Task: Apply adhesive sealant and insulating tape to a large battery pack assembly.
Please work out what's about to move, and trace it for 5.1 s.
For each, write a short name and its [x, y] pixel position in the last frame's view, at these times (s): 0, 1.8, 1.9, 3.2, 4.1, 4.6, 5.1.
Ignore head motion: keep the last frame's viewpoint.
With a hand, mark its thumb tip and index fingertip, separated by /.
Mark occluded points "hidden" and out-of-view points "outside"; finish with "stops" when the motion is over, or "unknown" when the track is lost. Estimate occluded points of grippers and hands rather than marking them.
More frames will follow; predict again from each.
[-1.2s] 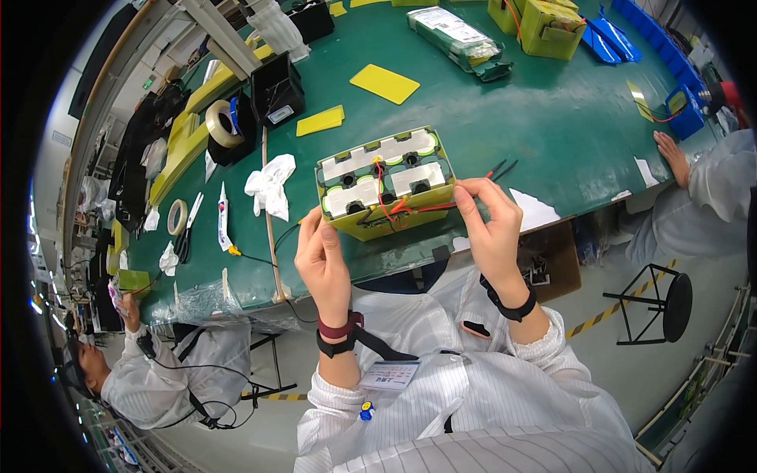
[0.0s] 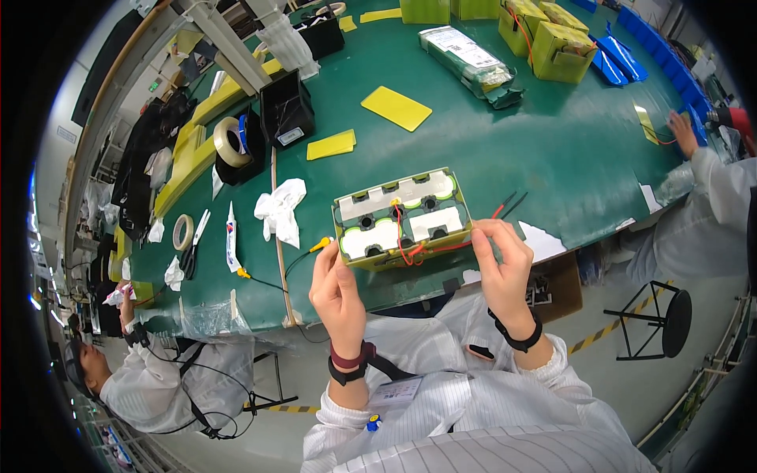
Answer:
roll of beige filament tape: [183, 232] [183, 232] [183, 232] [178, 272] [280, 329] [386, 345] [420, 339]
black-handled scissors: [194, 246] [194, 246] [194, 246] [194, 246] [316, 332] [561, 215] [559, 196]
left hand: [343, 261]/[351, 247] [291, 271]/[293, 249] [275, 272]/[274, 249] [201, 262]/[201, 263] [286, 349]/[287, 344] [403, 373]/[385, 342] [428, 374]/[388, 315]
right hand: [474, 232]/[472, 228] [417, 129]/[417, 93] [424, 127]/[422, 90] [585, 195]/[592, 154] [359, 356]/[330, 324] [569, 230]/[566, 211] [572, 213]/[577, 196]

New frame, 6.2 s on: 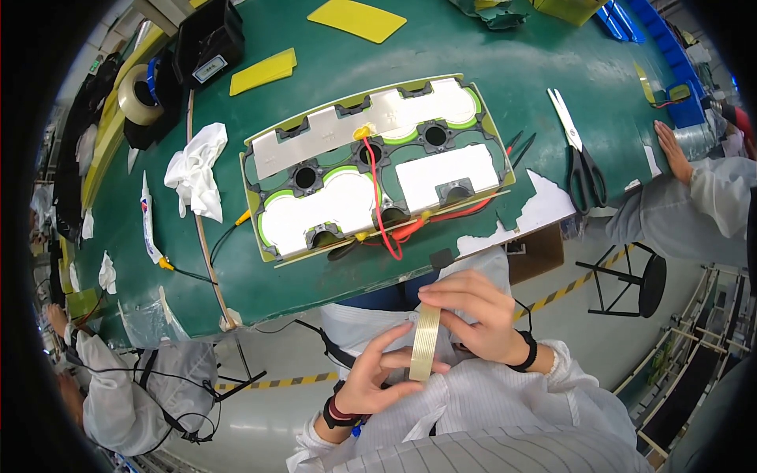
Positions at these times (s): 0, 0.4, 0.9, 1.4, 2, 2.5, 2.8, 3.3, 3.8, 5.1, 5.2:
roll of beige filament tape: [425, 342] [400, 326] [391, 323] [392, 326] [403, 323] [421, 321] [466, 314] [467, 306] [462, 306] [468, 319] [468, 320]
black-handled scissors: [576, 147] [576, 147] [576, 147] [576, 147] [576, 147] [576, 147] [576, 147] [576, 147] [576, 147] [543, 275] [533, 275]
left hand: [423, 389]/[410, 323] [419, 364]/[397, 342] [420, 358]/[395, 339] [421, 351]/[397, 331] [422, 358]/[408, 338] [431, 344]/[433, 334] [471, 321]/[472, 320] [468, 318]/[468, 314] [468, 309]/[465, 273] [467, 292]/[482, 288] [465, 294]/[480, 291]
right hand: [435, 313]/[427, 291] [432, 336]/[427, 321] [422, 346]/[425, 332] [426, 335]/[429, 318] [420, 325]/[420, 319] [441, 293]/[452, 284] [475, 257]/[485, 245] [469, 258]/[479, 245] [530, 207]/[548, 196] [557, 317]/[574, 277] [552, 315]/[570, 273]

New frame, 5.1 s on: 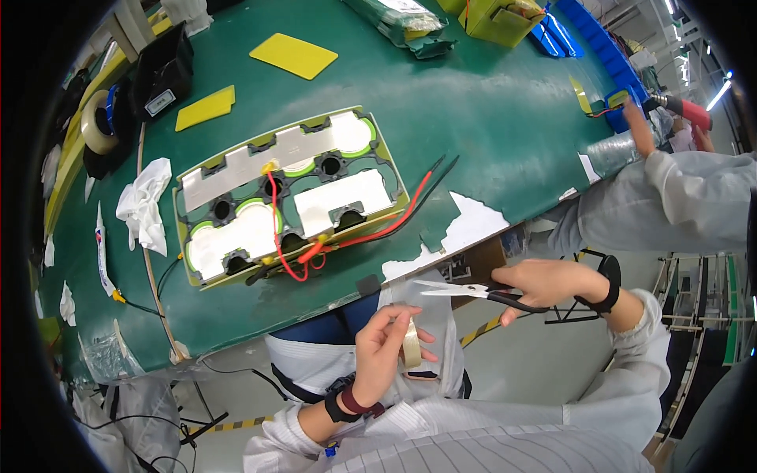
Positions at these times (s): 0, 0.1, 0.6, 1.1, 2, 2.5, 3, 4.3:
roll of beige filament tape: [409, 343] [409, 343] [410, 344] [410, 344] [407, 345] [413, 356] [416, 347] [435, 332]
black-handled scissors: [480, 292] [469, 293] [451, 288] [449, 289] [452, 292] [460, 304] [458, 323] [422, 281]
left hand: [404, 317]/[420, 311] [403, 318]/[418, 314] [404, 318]/[416, 315] [405, 319]/[419, 315] [403, 322]/[418, 318] [414, 337]/[426, 330] [429, 349]/[439, 343] [436, 312]/[438, 301]
right hand: [501, 330]/[515, 290] [494, 329]/[510, 287] [482, 327]/[505, 279] [481, 325]/[502, 278] [482, 323]/[505, 277] [497, 334]/[496, 288] [458, 334]/[466, 316] [452, 275]/[451, 259]

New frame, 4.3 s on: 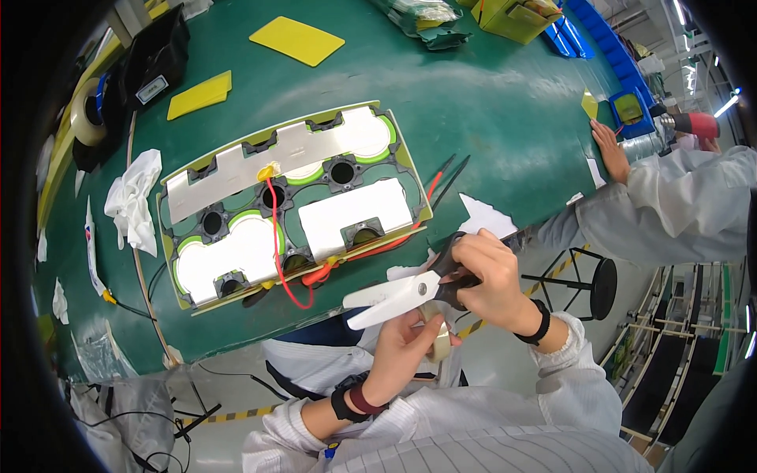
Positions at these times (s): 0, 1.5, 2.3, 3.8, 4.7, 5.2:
black-handled scissors: [426, 286] [528, 274] [490, 286] [476, 286] [478, 285] [511, 291]
left hand: [438, 317]/[440, 304] [434, 318]/[442, 309] [430, 309]/[444, 311] [432, 309]/[445, 312] [433, 314]/[446, 315] [449, 341]/[456, 338]
right hand: [456, 279]/[457, 264] [487, 316]/[485, 288] [518, 319]/[535, 274] [506, 320]/[527, 269] [506, 311]/[526, 260] [539, 337]/[522, 273]

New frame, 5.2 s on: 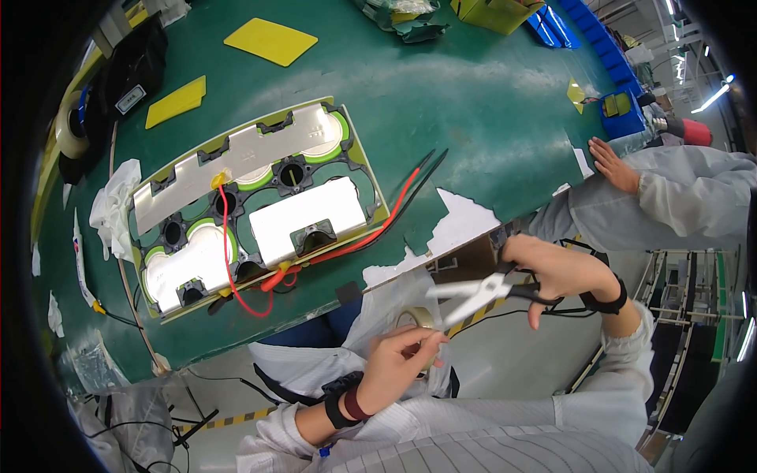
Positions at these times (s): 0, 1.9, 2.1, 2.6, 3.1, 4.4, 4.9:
roll of beige filament tape: [415, 333] [447, 306] [451, 318] [445, 319] [450, 314] [455, 327] [450, 315]
black-handled scissors: [497, 287] [470, 277] [475, 268] [426, 263] [434, 260] [517, 267] [490, 267]
left hand: [435, 340]/[442, 337] [457, 321]/[449, 285] [460, 321]/[450, 282] [453, 314]/[442, 282] [458, 308]/[448, 280] [450, 295]/[448, 281] [449, 294]/[446, 279]
right hand: [528, 334]/[508, 269] [481, 276]/[487, 264] [482, 275]/[490, 259] [461, 262]/[461, 246] [459, 257]/[469, 241] [541, 304]/[544, 265] [520, 297]/[528, 255]

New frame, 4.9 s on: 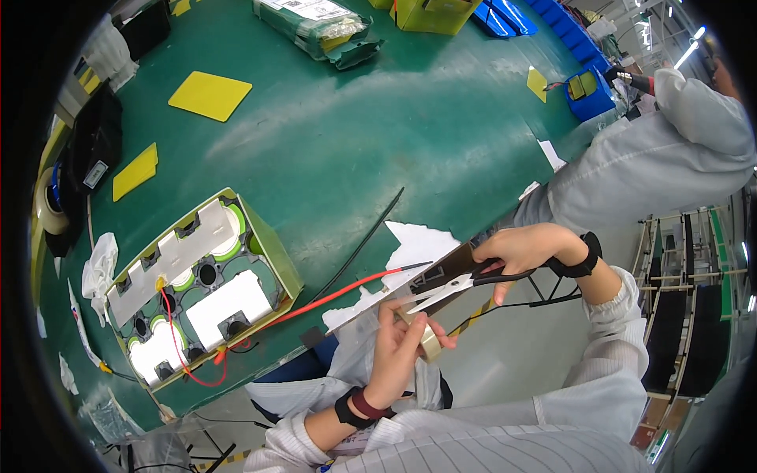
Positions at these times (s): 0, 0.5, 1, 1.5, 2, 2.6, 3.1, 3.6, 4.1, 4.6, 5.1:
roll of beige filament tape: [426, 337] [427, 339] [427, 339] [424, 351] [429, 353] [414, 343] [407, 337] [422, 343] [422, 347] [428, 338] [440, 316]
black-handled scissors: [462, 283] [453, 286] [455, 286] [462, 293] [506, 297] [420, 261] [413, 205] [465, 300] [435, 322] [438, 309] [406, 266]
left hand: [421, 317]/[418, 302] [422, 318]/[418, 299] [422, 318]/[418, 299] [430, 329]/[426, 312] [443, 348]/[439, 327] [426, 339]/[423, 312] [415, 331]/[412, 305] [434, 345]/[429, 302] [434, 351]/[431, 311] [438, 349]/[430, 305] [437, 298]/[438, 293]
right hand: [496, 310]/[502, 263] [486, 311]/[495, 263] [487, 308]/[502, 260] [503, 324]/[498, 273] [518, 335]/[518, 286] [416, 289]/[412, 275] [405, 230]/[416, 220] [450, 321]/[448, 309] [436, 339]/[439, 323] [443, 318]/[450, 303] [446, 261]/[444, 247]

